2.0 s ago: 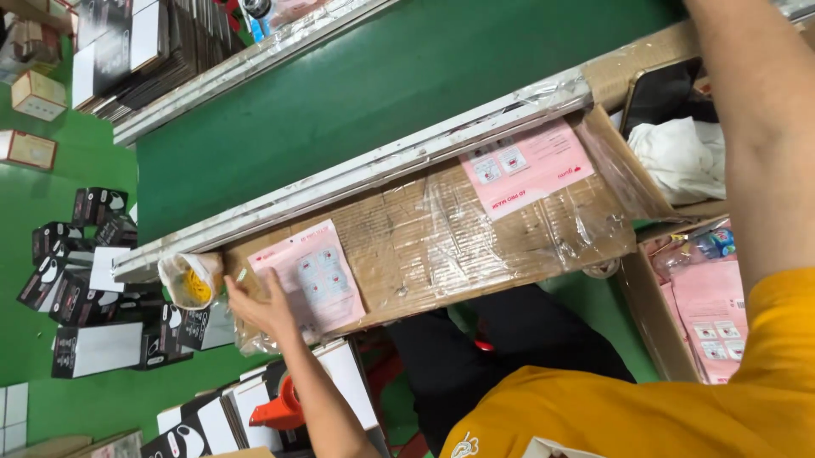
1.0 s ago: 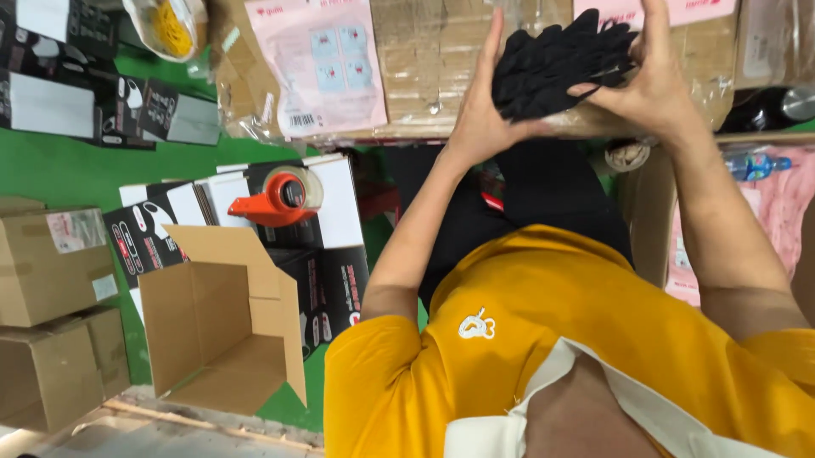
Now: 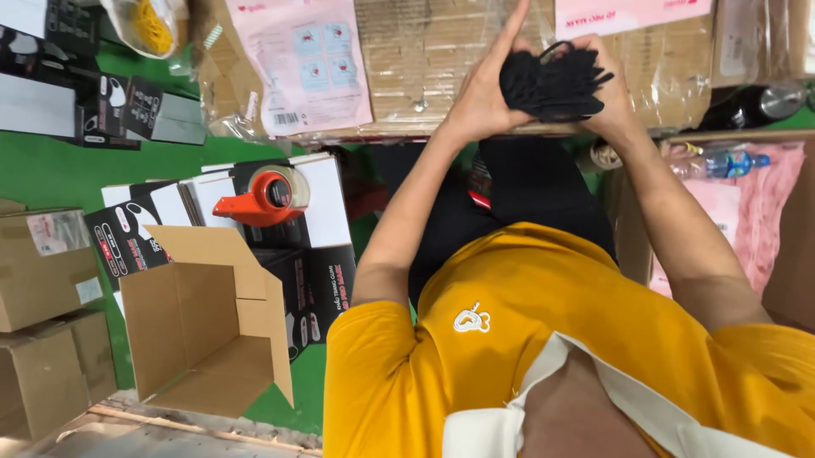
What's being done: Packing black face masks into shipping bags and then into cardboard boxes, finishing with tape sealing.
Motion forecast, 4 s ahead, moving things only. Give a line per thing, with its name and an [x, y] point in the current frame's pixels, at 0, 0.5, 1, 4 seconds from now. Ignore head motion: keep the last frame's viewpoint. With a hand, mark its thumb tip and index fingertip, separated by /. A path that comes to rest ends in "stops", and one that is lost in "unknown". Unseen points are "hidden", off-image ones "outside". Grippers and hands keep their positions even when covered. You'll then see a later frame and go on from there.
pink mask pouch: [630, 13] [630, 13] outside [566, 95]
stack of black masks: [553, 84] [647, 91] [739, 73] hidden
left hand: [544, 113]/outside [626, 103]/[699, 3] outside [583, 31]/[581, 36]
right hand: [553, 76]/[562, 56] [611, 105]/[680, 39] [696, 97]/[750, 55] [619, 45]/[623, 33]

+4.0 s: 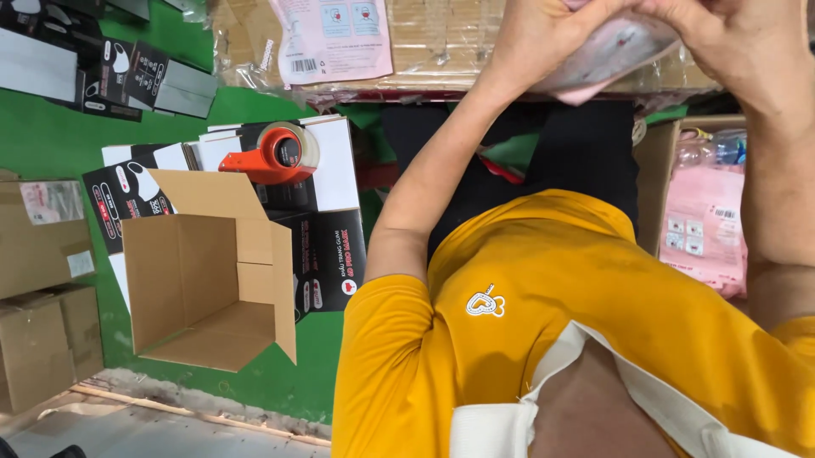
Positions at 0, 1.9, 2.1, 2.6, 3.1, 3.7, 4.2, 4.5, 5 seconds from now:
pink mask pouch: [609, 53] [354, 19] stops
stack of black masks: hidden outside [609, 30] [585, 46] [674, 97] [581, 8] [571, 57] [577, 69] [613, 80]
left hand: outside/[619, 0] [584, 34]/outside [566, 64]/outside [581, 74]/outside [505, 89]/outside [567, 86]/[566, 23] [562, 74]/outside [570, 82]/[587, 25] [605, 95]/[645, 59]
right hand: [663, 8]/outside outside [645, 77]/outside [575, 67]/[596, 11] [784, 52]/[784, 53] [627, 1]/outside [591, 66]/[607, 28] [572, 60]/outside [595, 100]/[628, 4]

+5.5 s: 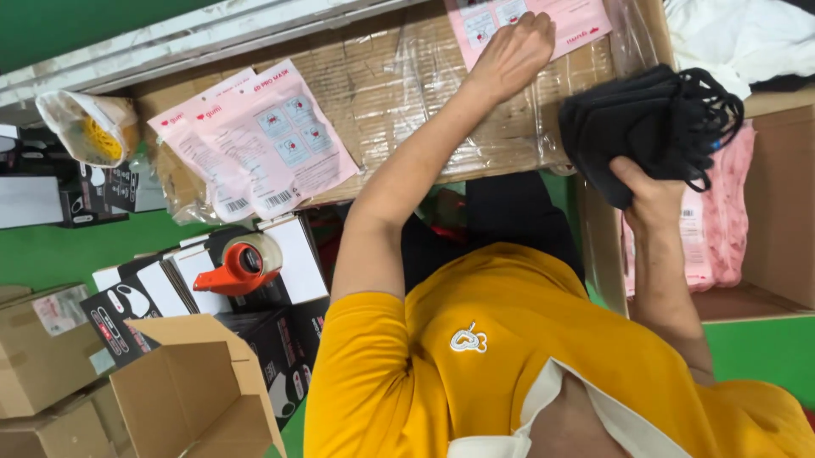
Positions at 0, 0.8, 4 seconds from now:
pink mask pouch: [532, 20] [488, 112] [267, 137]
stack of black masks: [643, 130] [562, 98] hidden
left hand: [531, 40]/[534, 33] [548, 109]/[536, 39] [450, 108]/outside
right hand: [612, 166]/[642, 121] [585, 127]/[577, 93] unknown

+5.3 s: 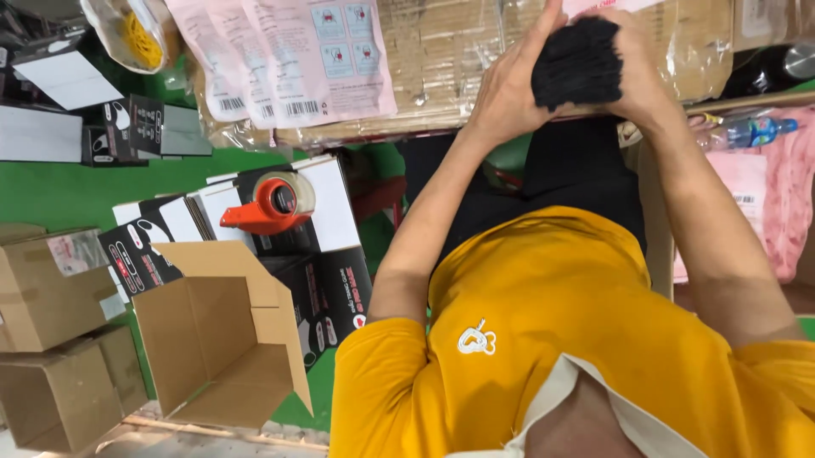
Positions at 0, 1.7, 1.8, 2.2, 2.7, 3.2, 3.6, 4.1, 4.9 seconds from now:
pink mask pouch: [611, 4] [611, 4] [611, 4] [611, 4] outside outside outside [604, 5] [596, 20]
stack of black masks: [577, 64] [592, 57] [590, 63] [607, 101] outside outside outside outside hidden
left hand: [573, 88]/outside [593, 93]/outside [585, 94]/outside [581, 133]/[643, 51] outside outside outside [651, 4]/outside outside

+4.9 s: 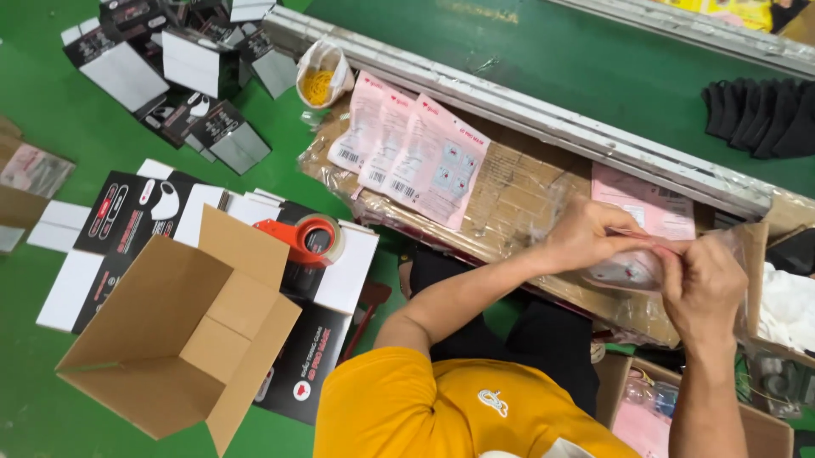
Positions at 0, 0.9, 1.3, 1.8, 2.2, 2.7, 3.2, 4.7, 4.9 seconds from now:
pink mask pouch: [624, 258] [579, 235] [469, 183] [486, 173] stops
stack of black masks: [764, 116] [764, 116] [764, 116] [673, 171] [613, 208] [571, 248] [661, 304] [580, 269] [618, 289]
left hand: [646, 244]/[643, 234] [597, 199]/[592, 192] [497, 223]/[495, 200] [560, 202]/[565, 171] [589, 242]/[594, 164] [570, 271]/[566, 206] [546, 245]/[548, 189] [539, 278]/[565, 268] [580, 288]/[606, 282]
right hand: [658, 249]/[668, 252] [647, 244]/[655, 255] [554, 136]/[564, 111] unknown

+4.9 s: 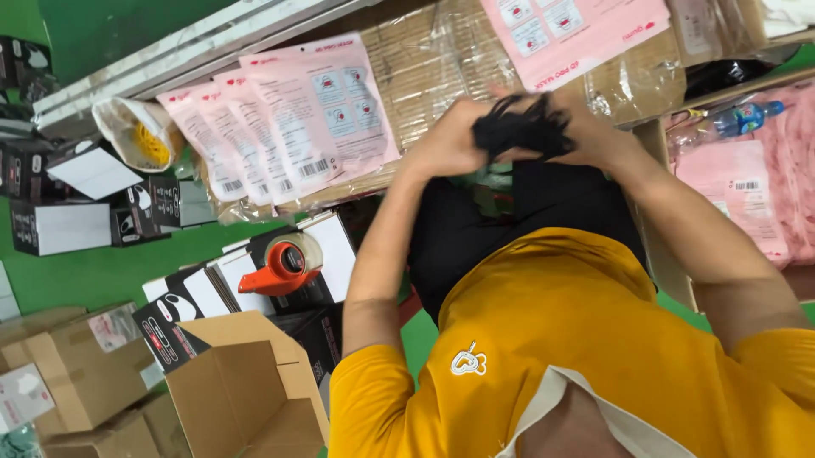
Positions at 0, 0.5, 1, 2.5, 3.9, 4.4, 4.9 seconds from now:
pink mask pouch: [573, 28] [554, 1] [545, 24] [555, 93] [331, 112] [327, 87] [327, 87]
stack of black masks: [522, 130] [746, 69] [649, 27] hidden hidden hidden hidden
left hand: [496, 147]/[514, 125] [579, 37]/[580, 29] [576, 34]/outside [596, 55]/[587, 53] [410, 112]/[367, 78] [467, 50]/outside [509, 86]/[459, 5]
right hand: [513, 155]/[505, 93] [689, 119]/[738, 59] [620, 39]/outside [616, 48]/[623, 41] unknown

